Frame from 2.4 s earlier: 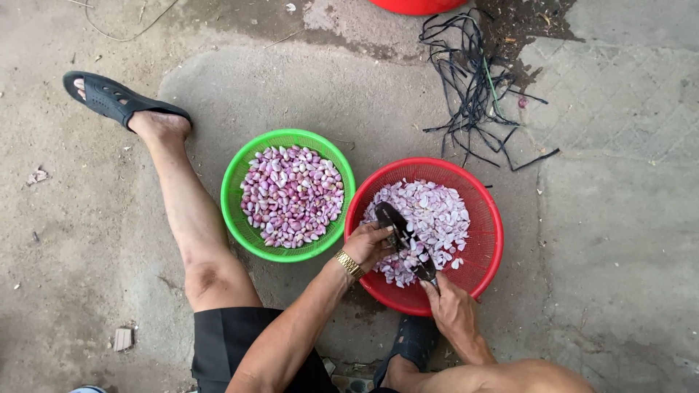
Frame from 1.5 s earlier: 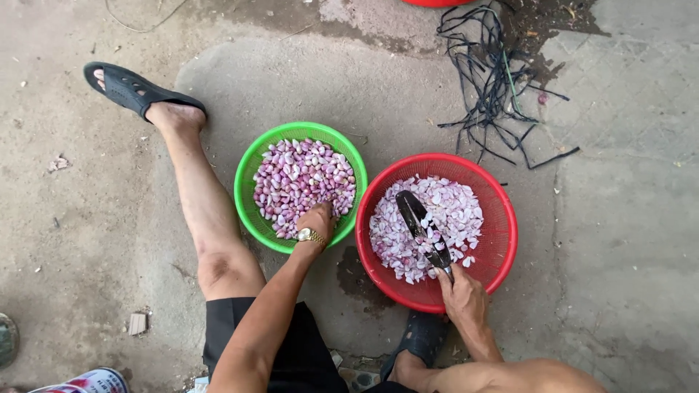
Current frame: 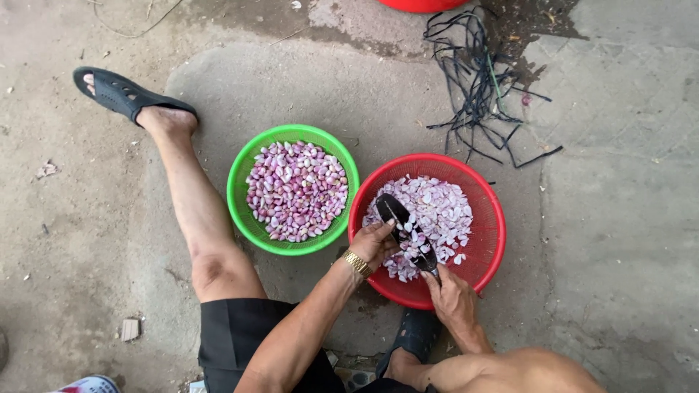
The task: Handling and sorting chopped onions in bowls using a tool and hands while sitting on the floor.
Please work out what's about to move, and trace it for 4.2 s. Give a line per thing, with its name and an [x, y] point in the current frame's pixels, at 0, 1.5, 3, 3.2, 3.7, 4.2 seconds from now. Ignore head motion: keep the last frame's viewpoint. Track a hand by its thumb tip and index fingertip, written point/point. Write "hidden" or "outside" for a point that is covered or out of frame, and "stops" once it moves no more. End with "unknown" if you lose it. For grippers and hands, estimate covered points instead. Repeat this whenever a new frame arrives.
black slicing knife: [407, 237] [406, 237] [417, 227] [418, 227] [410, 234] [408, 231]
left hand: [391, 225]/[397, 225] [370, 199]/[382, 208] [383, 230]/[382, 226] [326, 220]/[324, 218] [329, 227]/[323, 223] [354, 199]/[371, 206]

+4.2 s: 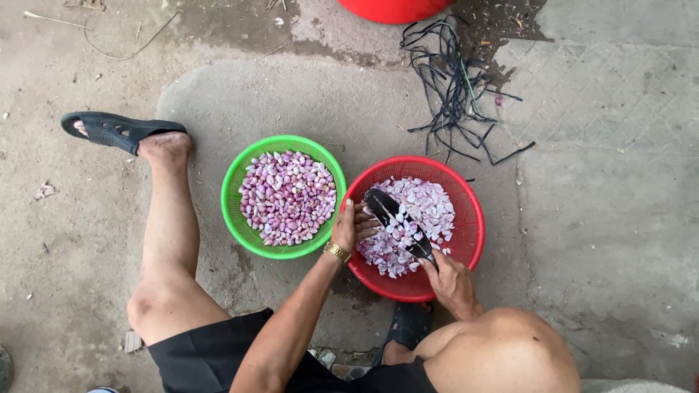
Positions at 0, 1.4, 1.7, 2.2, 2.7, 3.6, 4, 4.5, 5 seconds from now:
black slicing knife: [401, 227] [422, 211] [416, 216] [411, 225] [413, 218] [405, 224] [402, 228] [400, 230] [407, 228]
left hand: [347, 200]/[364, 205] [391, 229]/[390, 225] [305, 223]/[297, 222] [318, 218]/[312, 211] [342, 201]/[341, 199] [392, 224]/[393, 226] [380, 217]/[384, 224] [381, 216]/[374, 217] [291, 219]/[291, 221]
right hand: [423, 262]/[430, 253] [439, 252]/[449, 243] [435, 255]/[444, 240] [431, 261]/[440, 248] [428, 258]/[434, 251] [425, 261]/[429, 256] [423, 265]/[428, 258] [422, 268]/[429, 262] [426, 265]/[431, 265]

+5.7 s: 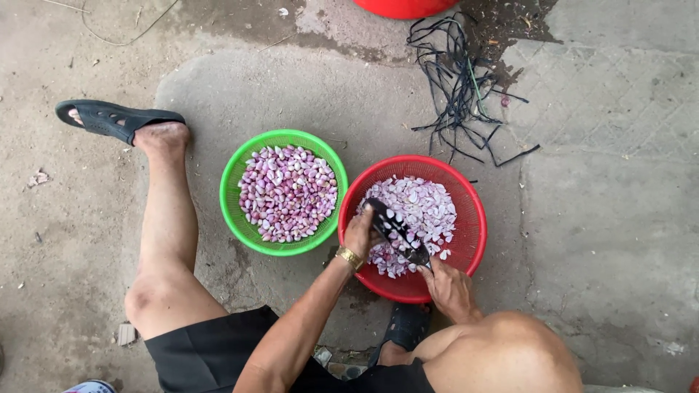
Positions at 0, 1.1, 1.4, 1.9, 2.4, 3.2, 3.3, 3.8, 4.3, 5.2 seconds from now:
left hand: [370, 205]/[377, 215] [382, 214]/[383, 216] [388, 221]/[391, 230] [382, 216]/[384, 223] [300, 226]/[301, 228] [364, 208]/[373, 212] [370, 213]/[377, 218] [379, 219]/[384, 223] [386, 228]/[390, 232] [298, 228]/[293, 232]

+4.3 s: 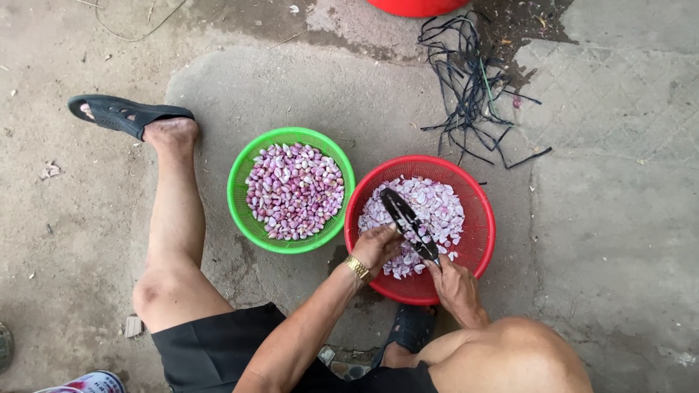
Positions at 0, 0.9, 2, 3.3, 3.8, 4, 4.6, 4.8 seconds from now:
black slicing knife: [412, 226] [418, 227] [415, 230] [401, 238] [405, 234] [407, 234] [420, 222] [413, 227]
left hand: [393, 224]/[396, 228] [305, 222]/[299, 226] [370, 213]/[372, 218] [390, 222]/[390, 218] [398, 232]/[396, 230] [398, 227]/[393, 230] [299, 222]/[294, 220] [291, 222]/[287, 225]
right hand: [428, 265]/[435, 263] [434, 265]/[441, 270] [435, 268]/[441, 264] [425, 276]/[431, 268] [428, 272]/[434, 266] [428, 272]/[437, 267] [439, 261]/[449, 249] [435, 265]/[444, 252]

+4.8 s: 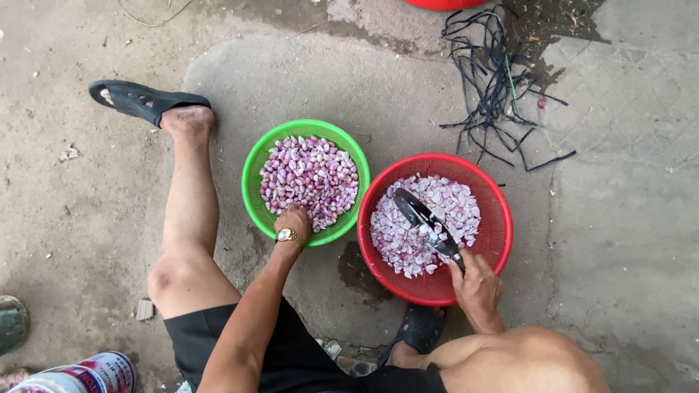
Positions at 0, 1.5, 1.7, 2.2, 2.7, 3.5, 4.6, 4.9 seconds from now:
black slicing knife: [428, 225] [430, 219] [422, 231] [420, 236] [420, 232] [418, 237] [440, 222] [439, 224]
left hand: [304, 213]/[300, 217] [411, 224]/[416, 233] [402, 213]/[403, 219] [399, 217]/[404, 220] [401, 219]/[404, 227] [398, 210]/[409, 218] [415, 246]/[419, 238] [321, 219]/[306, 218]
right hand: [449, 265]/[459, 253] [446, 262]/[450, 257] [441, 270]/[450, 269] [440, 274]/[450, 269] [440, 272]/[450, 269] [438, 275]/[450, 266] [456, 264]/[469, 255] [458, 265]/[471, 254]

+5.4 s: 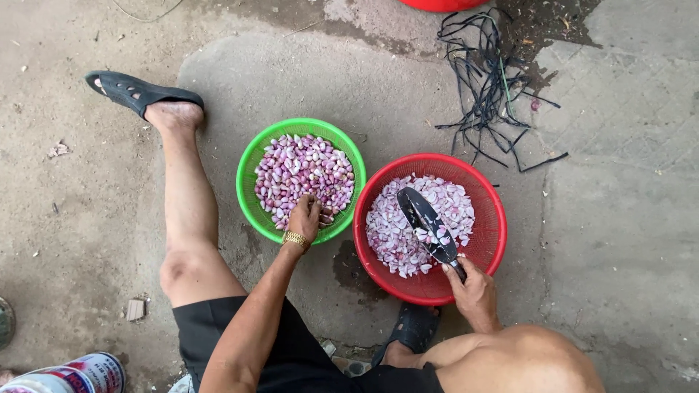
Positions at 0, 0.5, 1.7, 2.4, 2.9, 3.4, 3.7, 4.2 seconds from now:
black slicing knife: [429, 227] [413, 236] [422, 231] [429, 228] [432, 218] [431, 202] stops
left hand: [317, 202]/[320, 201] [374, 200]/[395, 210] [403, 223]/[407, 228] [339, 199]/[342, 196] [315, 193]/[315, 196] [379, 174]/[386, 181] [411, 190]/[404, 195] [409, 196]/[415, 189]
right hand: [446, 269]/[457, 263] [438, 273]/[447, 264] [440, 271]/[448, 270] [445, 271]/[449, 271] [447, 261]/[453, 259] [450, 242]/[452, 236] [444, 243]/[450, 228] [443, 244]/[447, 242]

